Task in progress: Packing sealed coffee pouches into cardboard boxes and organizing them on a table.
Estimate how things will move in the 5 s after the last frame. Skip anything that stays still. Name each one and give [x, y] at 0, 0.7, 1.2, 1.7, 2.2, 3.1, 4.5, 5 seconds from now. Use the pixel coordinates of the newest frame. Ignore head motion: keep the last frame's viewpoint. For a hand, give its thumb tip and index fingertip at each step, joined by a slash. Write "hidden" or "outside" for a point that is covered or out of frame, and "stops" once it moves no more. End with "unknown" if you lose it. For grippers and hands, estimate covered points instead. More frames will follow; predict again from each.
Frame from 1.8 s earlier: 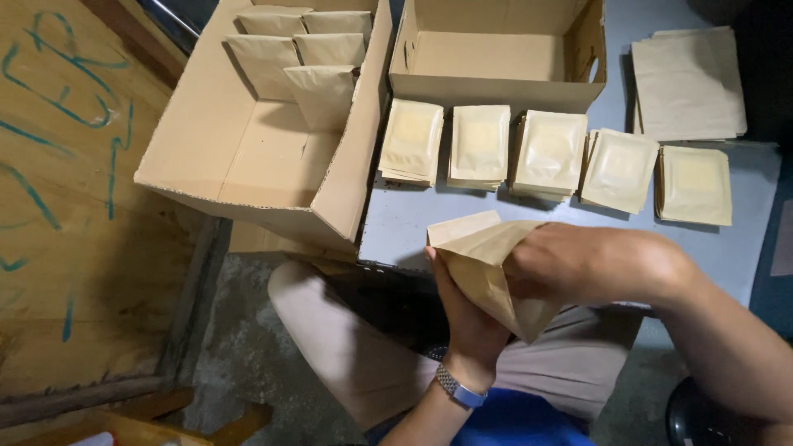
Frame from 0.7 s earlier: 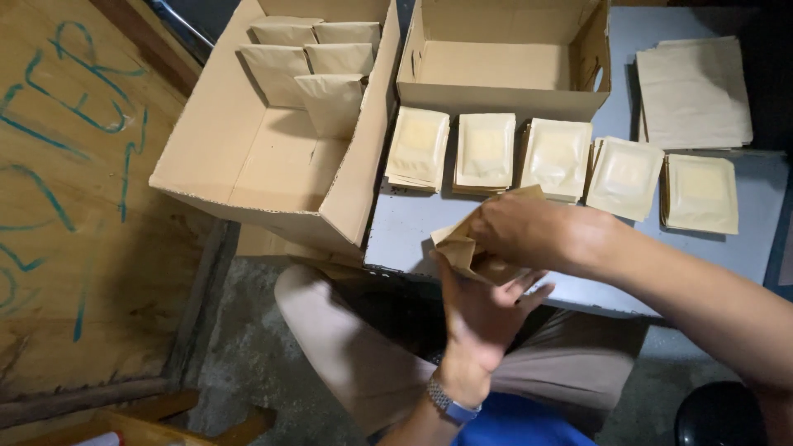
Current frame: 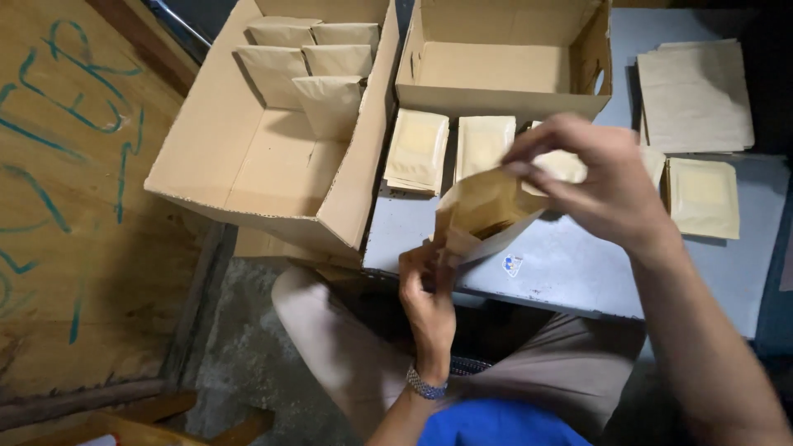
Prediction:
brown paper bag: [486, 218] [490, 208] [491, 200] [498, 200] [505, 208] [513, 209] [405, 129] [253, 106]
left hand: [449, 257]/[441, 249] [454, 236]/[440, 224] [446, 210]/[441, 208] [450, 213]/[450, 209] [464, 217]/[460, 216] [471, 219]/[459, 205] [351, 88]/[342, 91] [198, 81]/[185, 66]
right hand: [507, 170]/[507, 157] [517, 225]/[530, 216] [528, 216]/[544, 210] [539, 215]/[554, 210] [541, 224]/[556, 217] [547, 212]/[568, 203] [454, 99]/[486, 87] [289, 69]/[279, 76]

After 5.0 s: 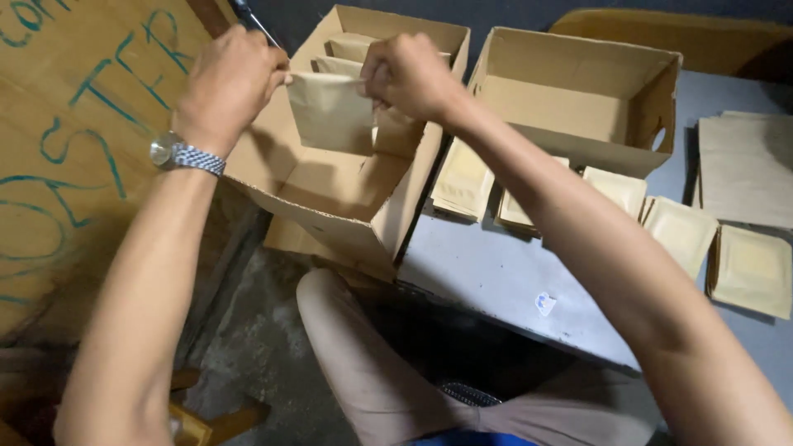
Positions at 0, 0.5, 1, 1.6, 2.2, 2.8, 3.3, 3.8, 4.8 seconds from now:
brown paper bag: [750, 167] [750, 167] [750, 167] [750, 167] [750, 167] [776, 154] [563, 241] [525, 285] [544, 275]
small stack of sealed coffee pouches: [523, 204] [523, 204] [523, 204] [523, 204] [523, 204] [523, 204] [523, 204] [523, 204] [515, 231]
left hand: [289, 83]/[281, 69] [285, 89]/[288, 86] [280, 83]/[305, 65] [491, 240]/[489, 203] [465, 270]/[466, 252] [468, 273]/[469, 259] [445, 264]/[441, 236] [478, 281]/[468, 261] [522, 289]/[512, 258]
right hand: [373, 86]/[364, 90] [376, 85]/[366, 98] [368, 69]/[360, 82] [617, 95]/[614, 92] [701, 186]/[730, 180] [783, 180]/[772, 164] [581, 298]/[565, 277] [615, 235]/[642, 219] [603, 215]/[674, 164]

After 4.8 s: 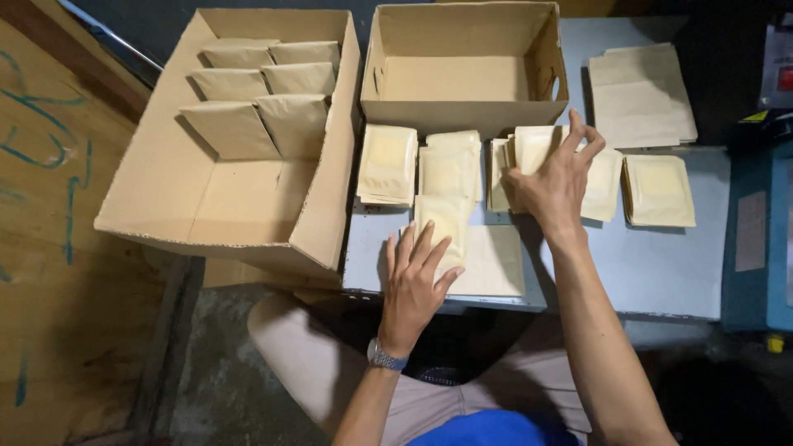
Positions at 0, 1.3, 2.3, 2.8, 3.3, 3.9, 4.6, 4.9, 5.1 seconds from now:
bunch of sealed coffee pouches: [535, 154] [527, 158] [527, 157] [521, 159] [516, 150] [524, 155] [518, 152] [518, 152] [528, 147]
small stack of sealed coffee pouches: [442, 213] [463, 170] [464, 154] stops
left hand: [465, 268]/[449, 240] [444, 215]/[463, 181] [483, 196]/[461, 148] [480, 202]/[462, 147] [476, 202]/[458, 147] [472, 210]/[458, 147] [467, 201]/[461, 148] [457, 204]/[459, 153] [460, 207]/[458, 151]
right hand: [523, 175]/[571, 112] [514, 182]/[563, 117] [508, 173]/[550, 121] [502, 188]/[536, 136] [493, 170]/[530, 125] [497, 176]/[527, 147] [497, 178]/[533, 141] [501, 177]/[532, 137] [516, 169]/[542, 130]

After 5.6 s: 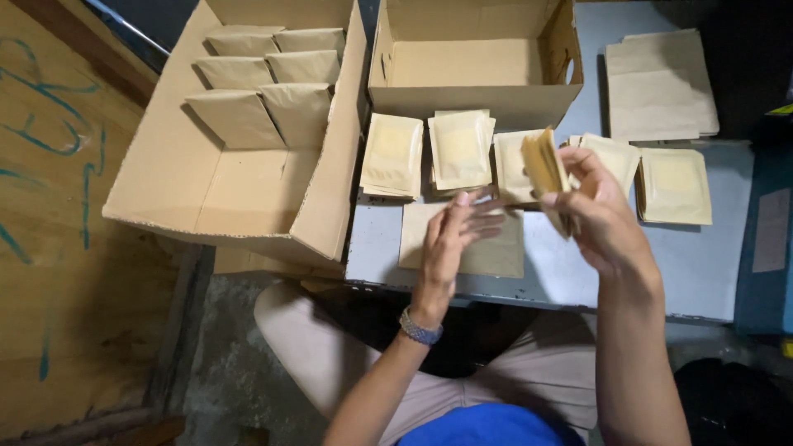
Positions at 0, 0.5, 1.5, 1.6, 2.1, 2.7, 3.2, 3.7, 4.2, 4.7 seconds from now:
brown paper bag: [473, 245] [473, 245] [473, 245] [473, 245] [473, 245] [473, 245] [473, 245] [463, 241] [458, 249] [475, 243]
bunch of sealed coffee pouches: [546, 177] [477, 217] [464, 239] [463, 239] [460, 242] [460, 243] [462, 245] [583, 265] [600, 263] [600, 263]
left hand: [464, 197]/[487, 188] [454, 198]/[446, 212] [440, 207]/[463, 216] [439, 209]/[460, 219] [432, 209]/[457, 216] [431, 214]/[450, 225] [430, 221]/[424, 213] [513, 313]/[493, 253] [434, 268]/[403, 242] [434, 260]/[389, 217]
right hand: [549, 200]/[554, 163] [463, 273]/[481, 201] [483, 245]/[475, 232] [470, 247]/[471, 232] [476, 249]/[470, 237] [474, 253]/[468, 239] [491, 243]/[482, 234] [597, 261]/[621, 236] [550, 269]/[550, 245] [521, 249]/[516, 232]

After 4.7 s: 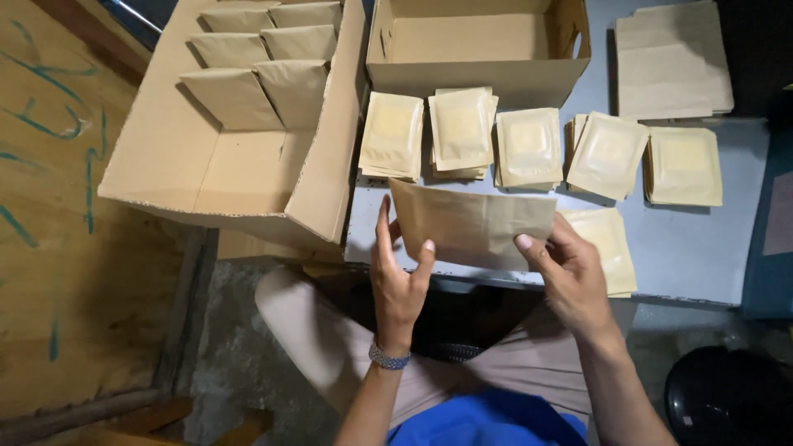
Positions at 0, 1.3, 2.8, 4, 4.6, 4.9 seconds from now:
brown paper bag: [472, 228] [481, 250] [459, 232] [421, 193] [412, 195] [408, 194]
bunch of sealed coffee pouches: [600, 249] [600, 249] [600, 249] [600, 249] [583, 252] [556, 247]
left hand: [429, 245]/[384, 200] [414, 229]/[404, 221] [402, 233]/[393, 180] [391, 183]/[415, 166] [392, 205]/[404, 180] [391, 202]/[399, 179]
right hand: [518, 233]/[514, 216] [566, 273]/[526, 261] [486, 291]/[468, 265] [532, 272]/[523, 245] [568, 255]/[618, 226] [549, 259]/[574, 223]

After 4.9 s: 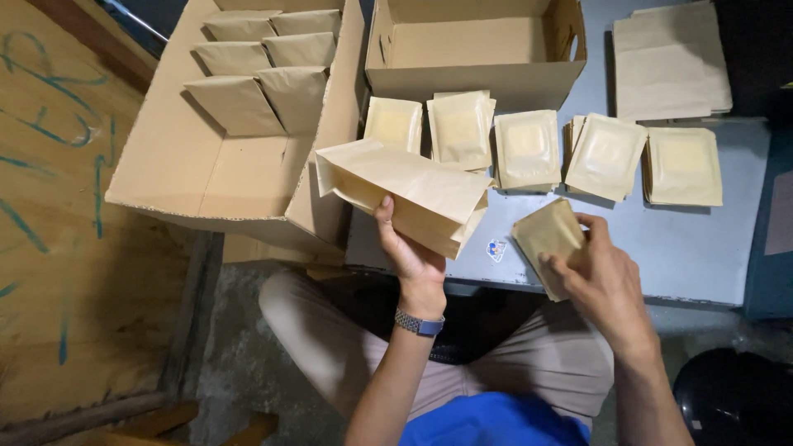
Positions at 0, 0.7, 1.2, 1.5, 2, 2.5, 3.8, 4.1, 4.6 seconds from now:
brown paper bag: [405, 193] [404, 198] [433, 207] [456, 214] [491, 224] [471, 254] [437, 174] [441, 180] [432, 178]
bunch of sealed coffee pouches: [553, 245] [536, 240] [507, 283] hidden hidden hidden hidden hidden hidden
left hand: [388, 201]/[397, 179] [384, 198]/[396, 190] [405, 218]/[423, 201] [435, 232]/[446, 213] [399, 217]/[426, 202] [414, 250]/[468, 224] [405, 208]/[396, 199] [407, 201]/[396, 194] [402, 202]/[392, 199]
right hand: [545, 257]/[571, 222] [548, 247]/[547, 211] [501, 263]/[477, 238] [518, 245]/[496, 230] [476, 284]/[468, 274] [487, 328]/[458, 310] [480, 105]/[483, 93] [475, 199]/[475, 175] [465, 211]/[473, 192]

